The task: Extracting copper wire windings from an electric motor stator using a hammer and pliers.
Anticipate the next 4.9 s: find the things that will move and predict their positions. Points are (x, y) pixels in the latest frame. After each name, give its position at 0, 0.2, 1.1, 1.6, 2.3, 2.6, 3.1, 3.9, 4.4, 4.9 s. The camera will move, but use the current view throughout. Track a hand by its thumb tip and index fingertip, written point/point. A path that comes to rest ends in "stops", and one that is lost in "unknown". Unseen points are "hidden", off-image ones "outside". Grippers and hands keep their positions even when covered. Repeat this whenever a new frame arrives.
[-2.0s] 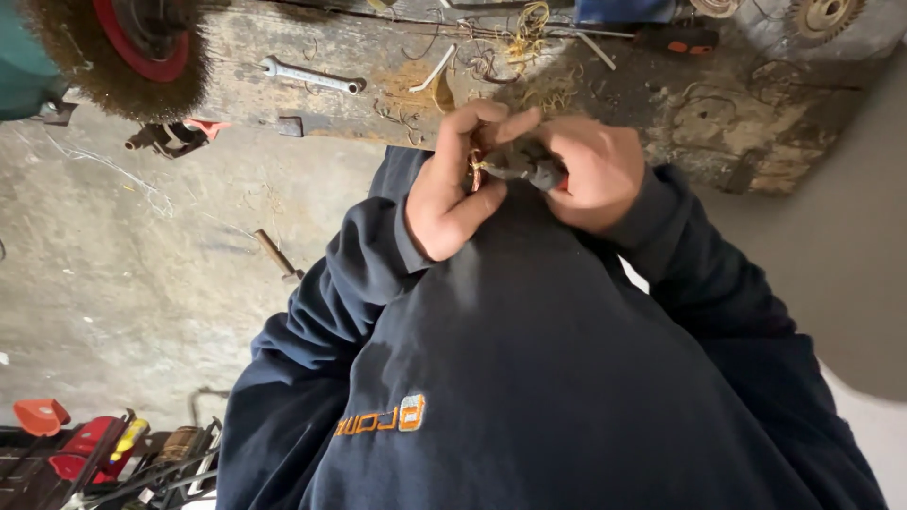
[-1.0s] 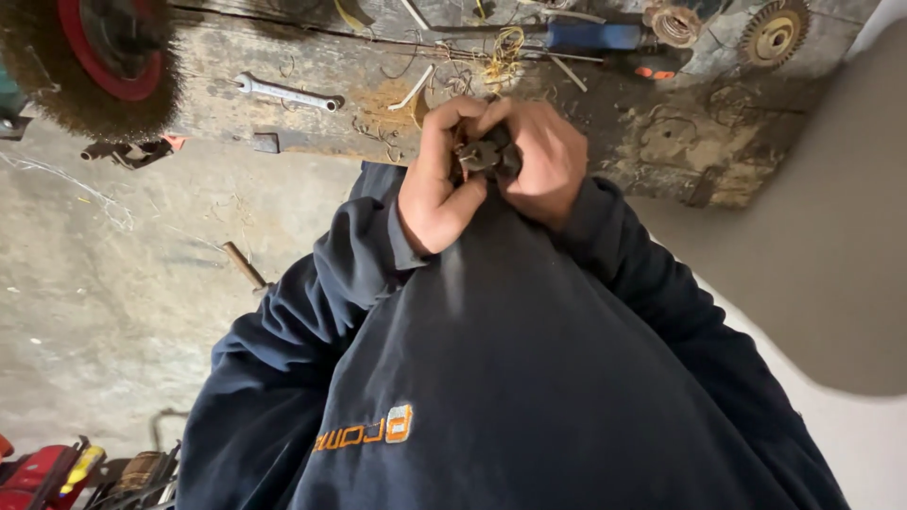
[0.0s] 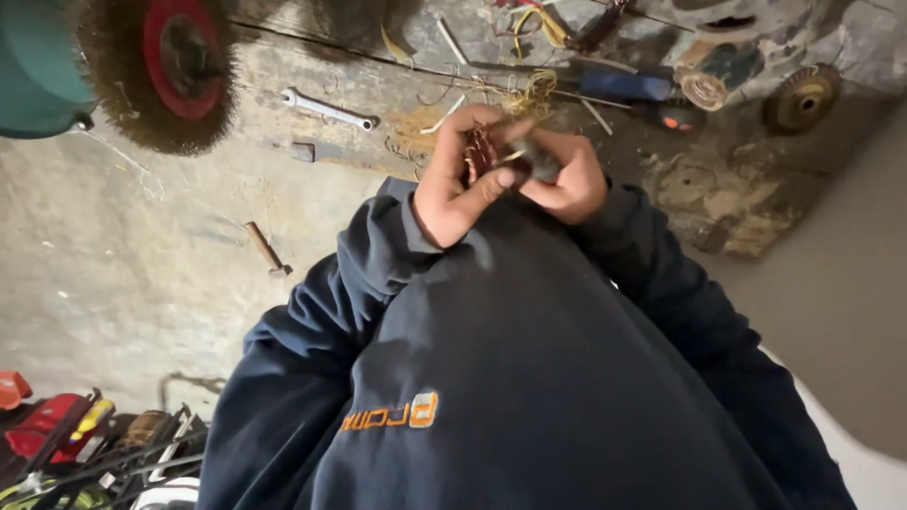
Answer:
red and black handled pliers: (527, 156) (557, 175) (564, 196) (649, 200) (671, 183) stops
bright copper wire bundle: (478, 152) (440, 152) (489, 164) (547, 141) hidden hidden hidden (418, 158) (398, 168) (414, 169)
left hand: (503, 176)/(492, 119) (464, 180)/(455, 113) (516, 194)/(512, 123) (569, 164)/(578, 101) (517, 231)/(558, 126) (507, 250)/(552, 146) (512, 266)/(596, 229) (404, 170)/(380, 93) (390, 188)/(382, 110) (416, 196)/(404, 111)
right hand: (511, 177)/(503, 147) (535, 194)/(540, 176) (554, 218)/(566, 188) (638, 224)/(678, 178) (556, 222)/(565, 201) (543, 227)/(556, 211) (575, 185)/(571, 194) (589, 158)/(610, 142) (519, 155)/(530, 130) (547, 153)/(550, 139)

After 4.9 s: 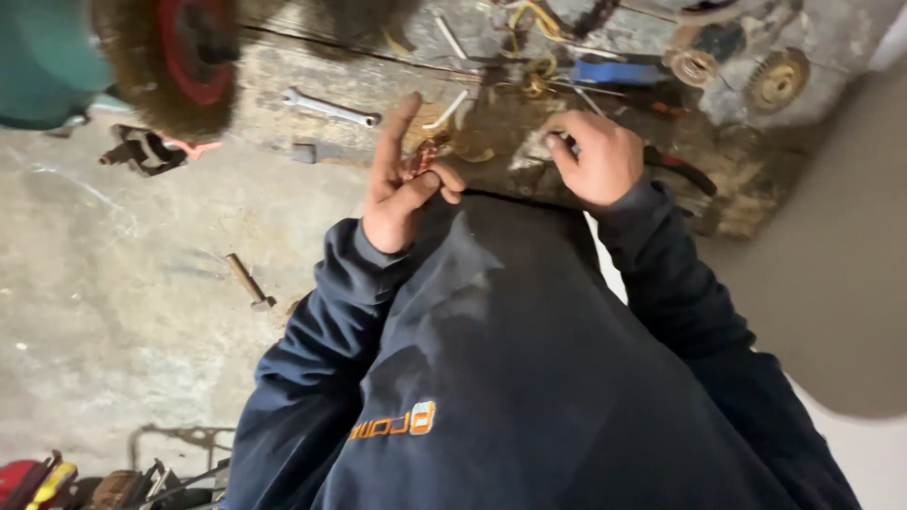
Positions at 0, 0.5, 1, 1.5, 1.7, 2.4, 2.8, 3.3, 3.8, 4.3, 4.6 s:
bright copper wire bundle: (424, 157) (435, 147) (464, 166) (405, 166) (407, 183) (463, 216) (474, 211) hidden hidden hidden hidden
left hand: (427, 184)/(411, 101) (443, 175)/(411, 88) (478, 189)/(450, 108) (418, 180)/(365, 108) (420, 200)/(369, 129) (474, 247)/(443, 145) (481, 235)/(445, 142) (330, 231)/(308, 198) (147, 176)/(83, 184) (335, 201)/(330, 168) (380, 219)/(381, 179)
right hand: (548, 140)/(551, 126) (578, 143)/(585, 134) (492, 193)/(503, 186) (492, 197)/(498, 187) (490, 205)/(495, 193) (481, 244)/(487, 220) (478, 230)/(486, 216) (480, 198)/(479, 178) (464, 223)/(456, 201) (600, 155)/(611, 146) (601, 120)/(613, 99)

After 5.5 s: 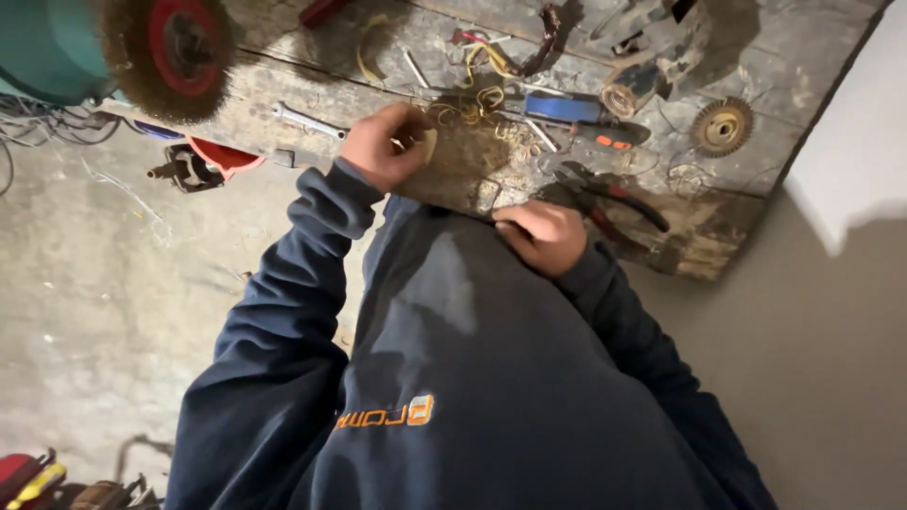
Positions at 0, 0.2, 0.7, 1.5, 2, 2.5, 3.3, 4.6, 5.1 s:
dark copper winding bundle: (546, 42) (546, 42) (546, 42) (546, 42) (548, 28) (474, 78) (448, 119) (592, 177) (375, 177)
yellow and red wire harness with connectors: (482, 54) (482, 54) (482, 54) (482, 54) (484, 57) (442, 62) (409, 223) (445, 76) (445, 76)
tangle of yellow string: (482, 105) (482, 105) (485, 110) (487, 145) (487, 145) hidden hidden hidden hidden
left hand: (426, 146)/(425, 128) (419, 146)/(418, 125) (413, 158)/(410, 120) (456, 153)/(475, 107) (459, 132)/(469, 110) (444, 105)/(430, 49) (433, 201)/(408, 199) (404, 161)/(410, 144) (356, 174)/(363, 153)
right hand: (498, 226)/(498, 218) (506, 203)/(505, 191) (497, 109)/(504, 86) (507, 189)/(522, 184) (504, 83)/(521, 52) (464, 99)/(467, 82) (463, 148)/(460, 149) (682, 215)/(656, 212) (407, 199)/(409, 178)

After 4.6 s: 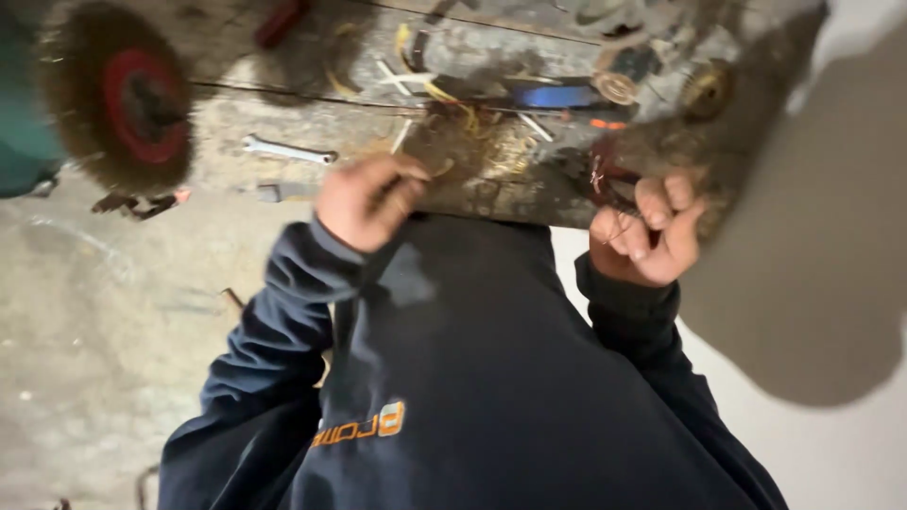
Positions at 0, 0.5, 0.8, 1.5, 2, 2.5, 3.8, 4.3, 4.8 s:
dark copper winding bundle: (605, 173) (385, 216) (241, 238) (44, 245) hidden hidden hidden hidden hidden
yellow and red wire harness with connectors: (442, 93) (442, 93) (442, 93) (442, 93) (442, 93) (417, 78) (412, 132) (428, 196) (415, 207)
left hand: (415, 190)/(418, 172) (369, 215)/(370, 189) (241, 245)/(231, 237) (64, 239)/(36, 242) (284, 229)/(282, 210) (367, 176)/(353, 131) (435, 93)/(449, 56) (422, 171)/(455, 108) (407, 166)/(447, 125)
right hand: (706, 206)/(680, 206) (436, 240)/(431, 214) (413, 230)/(407, 213) (390, 230)/(387, 210) (391, 238)/(395, 222) (456, 114)/(466, 92) (410, 240)/(422, 210) (445, 173)/(441, 132) (432, 167)/(447, 161)

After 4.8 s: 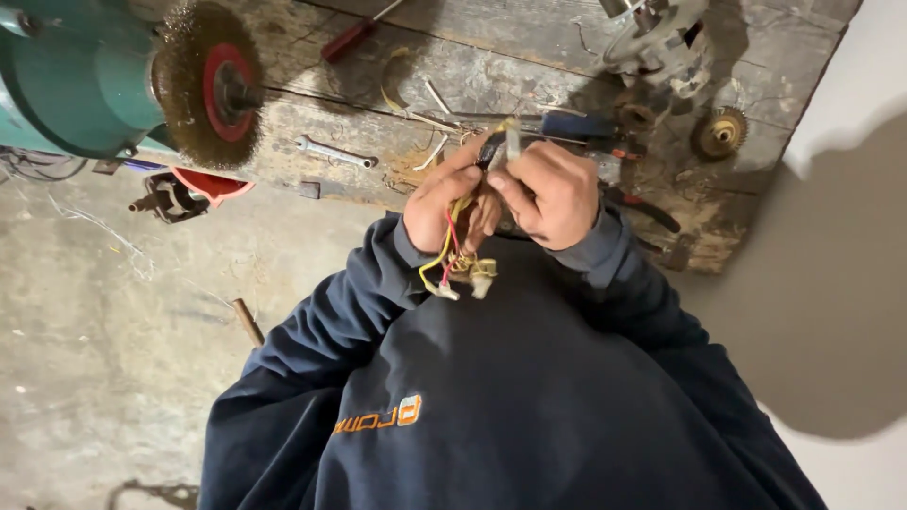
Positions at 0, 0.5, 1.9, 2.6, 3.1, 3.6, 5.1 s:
yellow and red wire harness with connectors: (465, 213) (481, 247) (409, 114) outside outside stops
curved yellowish insulation strip: (388, 82) (388, 82) (388, 82) (388, 82) (388, 82) (388, 82) (403, 109)
left hand: (470, 169)/(507, 138) (485, 208)/(515, 178) (386, 204)/(386, 193) (320, 257)/(318, 232) (409, 198)/(411, 171) (444, 181)/(449, 162) (418, 115)/(416, 100)
right hand: (494, 170)/(508, 165) (512, 201)/(531, 202) (432, 95)/(430, 60) outside (509, 221)/(512, 199) (523, 226)/(528, 200) (537, 203)/(540, 180)

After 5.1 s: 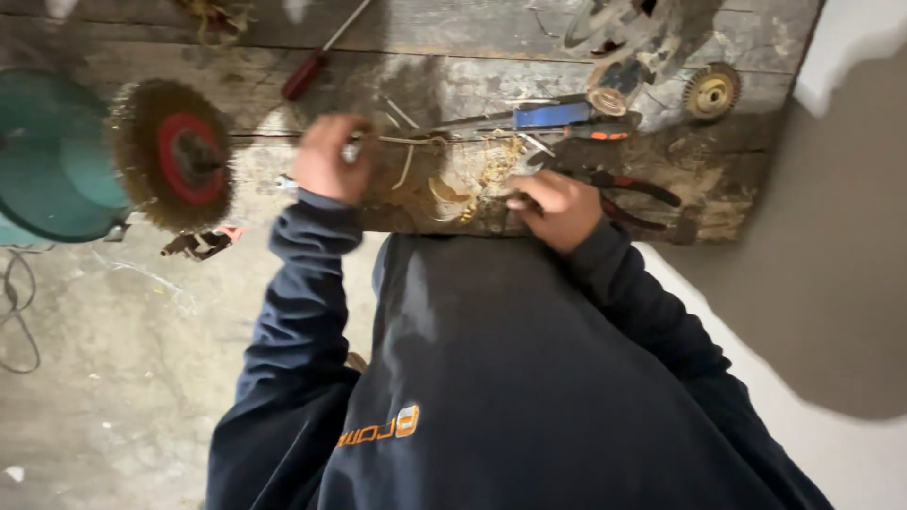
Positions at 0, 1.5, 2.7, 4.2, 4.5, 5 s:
curved yellowish insulation strip: (448, 193) (489, 144) (490, 251) (394, 244) (390, 221) (419, 153)
curved yellowish insulation strip: (354, 136) (416, 199) hidden hidden hidden hidden
short white insulation sleeve: (536, 143) (536, 143) (536, 143) hidden (468, 169) (501, 154)
left hand: (373, 137)/(368, 123) (413, 207)/(425, 183) (506, 278)/(527, 227) (383, 248)/(390, 242) (391, 239)/(397, 234) (415, 170)/(397, 157)
right hand: (509, 204)/(507, 180) (491, 175)/(488, 159) (502, 263)/(483, 252) (428, 168)/(428, 161) (462, 175)/(460, 162) (477, 170)/(480, 156)

